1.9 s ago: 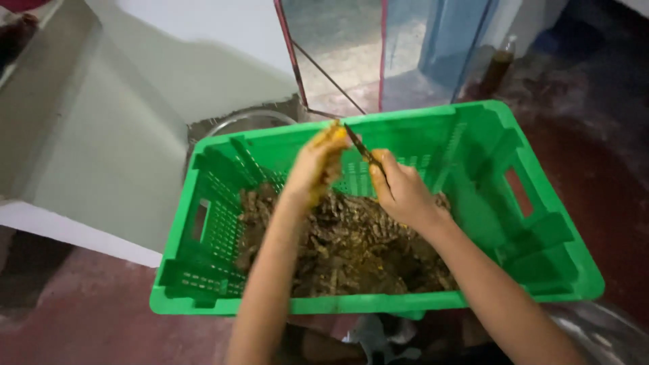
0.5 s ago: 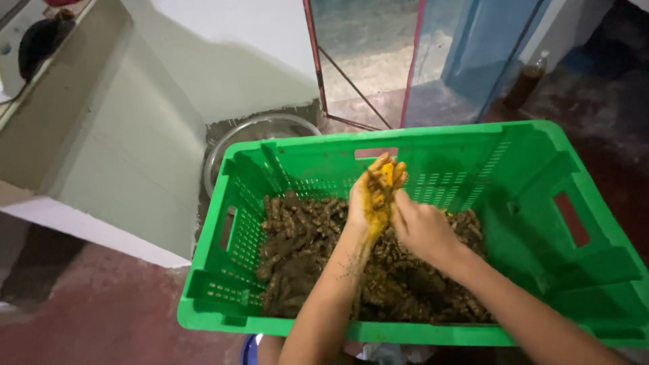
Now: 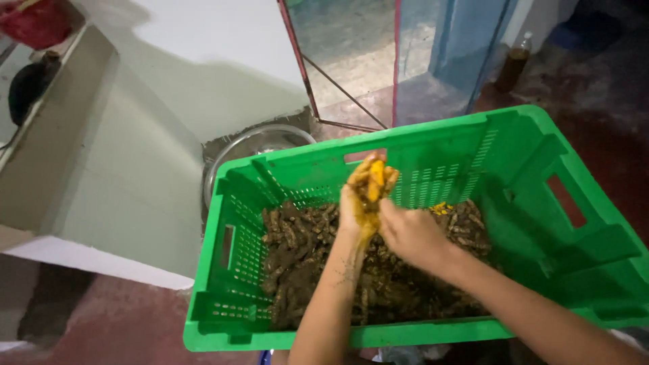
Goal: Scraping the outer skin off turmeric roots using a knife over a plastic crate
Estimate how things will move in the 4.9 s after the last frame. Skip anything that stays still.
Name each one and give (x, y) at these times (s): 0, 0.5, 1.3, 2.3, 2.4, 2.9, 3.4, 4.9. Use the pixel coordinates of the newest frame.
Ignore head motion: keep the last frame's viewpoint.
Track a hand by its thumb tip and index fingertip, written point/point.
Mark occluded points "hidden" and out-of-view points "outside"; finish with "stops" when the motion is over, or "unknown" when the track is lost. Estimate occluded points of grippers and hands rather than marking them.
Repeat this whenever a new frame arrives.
small knife: (373, 208) (381, 169) (355, 211) (381, 181) (375, 197) (383, 170) (369, 195) (376, 171)
turmeric root: (376, 179) (370, 187) (352, 181) (378, 187) (376, 181) (376, 187) (366, 184) (365, 181)
left hand: (367, 173)/(374, 155) (371, 170)/(369, 147) (351, 171)/(354, 153) (376, 174)/(382, 153) (373, 175)/(378, 154) (374, 171)/(381, 152) (366, 172)/(369, 158) (355, 164)/(357, 153)
right hand: (383, 214)/(386, 208) (395, 194)/(396, 187) (374, 225)/(373, 213) (391, 201)/(393, 198) (387, 210)/(385, 200) (393, 192)/(397, 188) (384, 214)/(384, 207) (388, 193)/(390, 181)

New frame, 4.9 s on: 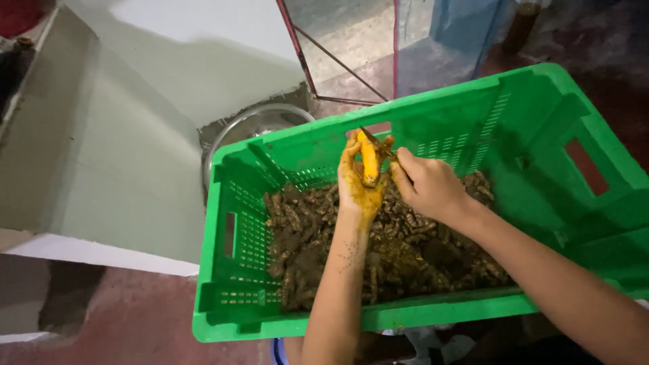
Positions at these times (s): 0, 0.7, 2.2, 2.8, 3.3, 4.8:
small knife: (380, 147) (374, 173) (373, 176) (392, 152) (394, 152) (382, 179)
turmeric root: (369, 159) (363, 168) (363, 161) (375, 170) (384, 171) (372, 155)
left hand: (357, 142)/(359, 129) (346, 142)/(356, 137) (343, 136)/(356, 122) (367, 137)/(385, 136) (384, 143)/(393, 133) (369, 147)/(370, 127)
right hand: (394, 171)/(396, 158) (388, 191)/(391, 186) (387, 192)/(385, 179) (404, 173)/(404, 163) (407, 169)/(408, 162) (392, 189)/(388, 176)

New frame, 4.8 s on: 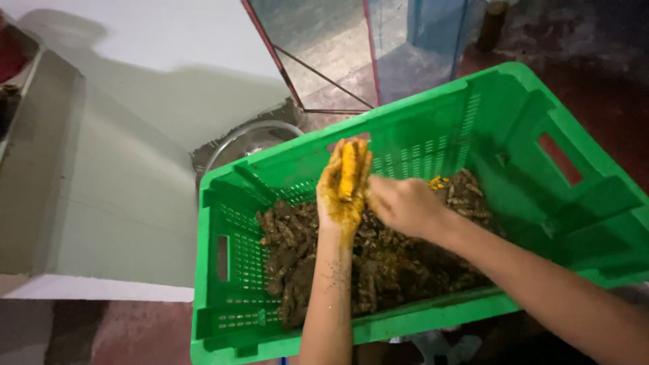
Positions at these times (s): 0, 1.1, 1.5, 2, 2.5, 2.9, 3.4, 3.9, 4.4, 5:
small knife: (361, 192) (360, 170) (350, 198) (355, 194) (349, 203) (357, 191) (357, 186) (373, 171) (369, 168) (360, 178)
turmeric root: (349, 169) (355, 172) (347, 173) (350, 178) (345, 176) (346, 179) (349, 178) (345, 177) (360, 186) (359, 189)
left hand: (345, 163)/(345, 143) (346, 160)/(349, 142) (341, 160)/(346, 143) (342, 164)/(343, 148) (338, 160)/(339, 143) (335, 166)/(336, 151) (333, 162)/(333, 148) (329, 160)/(332, 149) (356, 159)/(368, 149) (359, 159)/(365, 141)
right hand: (372, 200)/(368, 188) (375, 191)/(380, 186) (369, 210)/(366, 198) (371, 206)/(371, 196) (366, 211)/(364, 198) (372, 207)/(367, 194) (370, 206)/(365, 193) (385, 188)/(385, 176) (384, 188)/(385, 175) (373, 200)/(377, 192)

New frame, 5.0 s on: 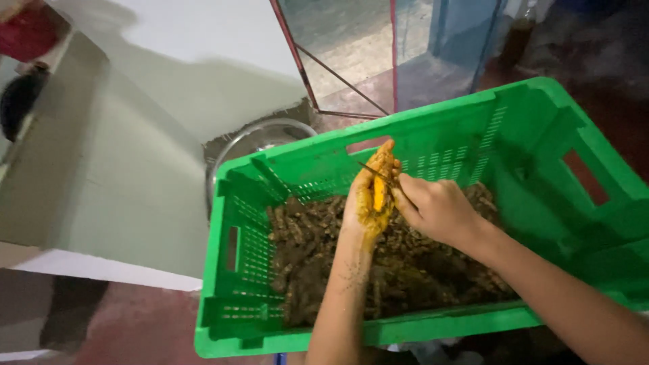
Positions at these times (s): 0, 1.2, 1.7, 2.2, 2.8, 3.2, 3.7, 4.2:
small knife: (381, 176) (385, 167) (377, 196) (378, 186) (372, 199) (387, 171) (371, 202) (383, 188)
turmeric root: (379, 189) (375, 175) (367, 176) (370, 180) (367, 179) (371, 177) stops
left hand: (381, 158)/(388, 140) (371, 161)/(382, 149) (357, 165)/(376, 153) (340, 166)/(381, 152) (352, 164)/(374, 157) (361, 150)/(389, 140) (352, 165)/(386, 153) (354, 162)/(392, 151)
right hand: (394, 200)/(397, 192) (398, 189)/(402, 179) (388, 209)/(387, 197) (391, 205)/(393, 197) (389, 210)/(384, 199) (399, 196)/(396, 178) (388, 211)/(388, 205) (391, 207)/(395, 198)

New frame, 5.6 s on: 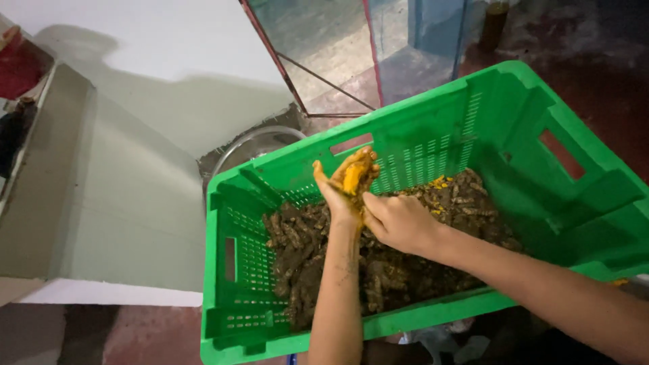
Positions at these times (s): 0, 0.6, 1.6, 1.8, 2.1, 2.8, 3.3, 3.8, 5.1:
small knife: (352, 199) (355, 189) (365, 169) (371, 160) (358, 179) (357, 201) (351, 204) (360, 189) (364, 176)
turmeric root: (354, 176) (355, 171) (346, 171) (357, 174) (360, 169) (347, 173) (338, 175) (347, 174) (353, 173)
left hand: (312, 162)/(364, 151) (347, 161)/(360, 150) (338, 159)/(349, 148) (357, 160)/(364, 142) (355, 161)/(361, 146) (341, 166)/(341, 148) (328, 166)/(329, 147) (334, 165)/(339, 144) (315, 155)/(355, 132)
right hand: (367, 210)/(364, 199) (372, 200)/(369, 192) (378, 191)/(377, 183) (381, 178)/(388, 177) (375, 194)/(377, 185) (370, 212)/(364, 198) (372, 216)/(361, 200) (371, 208)/(364, 191) (377, 197)/(375, 184)

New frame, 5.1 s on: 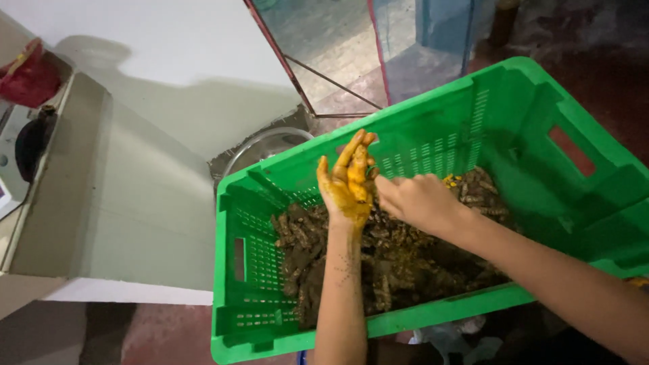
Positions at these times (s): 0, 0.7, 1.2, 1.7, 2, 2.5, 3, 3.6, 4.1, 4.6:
small knife: (369, 176) (359, 198) (375, 161) (355, 213) (366, 174) (353, 219) (369, 182) (401, 129) (367, 161) (359, 188)
turmeric root: (358, 173) (354, 170) (363, 179) (351, 176) (361, 182) (353, 179) (356, 177) (377, 153) (362, 160) (354, 166)
left hand: (320, 156)/(359, 132) (302, 160)/(359, 130) (363, 157)/(370, 138) (346, 156)/(352, 140) (353, 154)/(362, 144) (344, 152)/(363, 131) (346, 155)/(362, 141) (345, 150)/(381, 135) (348, 152)/(356, 129) (344, 164)/(355, 137)
right hand: (382, 197)/(380, 184) (375, 211)/(375, 198) (390, 178)/(388, 161) (379, 216)/(366, 202) (385, 188)/(380, 171) (374, 216)/(362, 200) (376, 207)/(374, 186) (383, 175)/(400, 152) (391, 179)/(383, 160) (387, 200)/(366, 188)

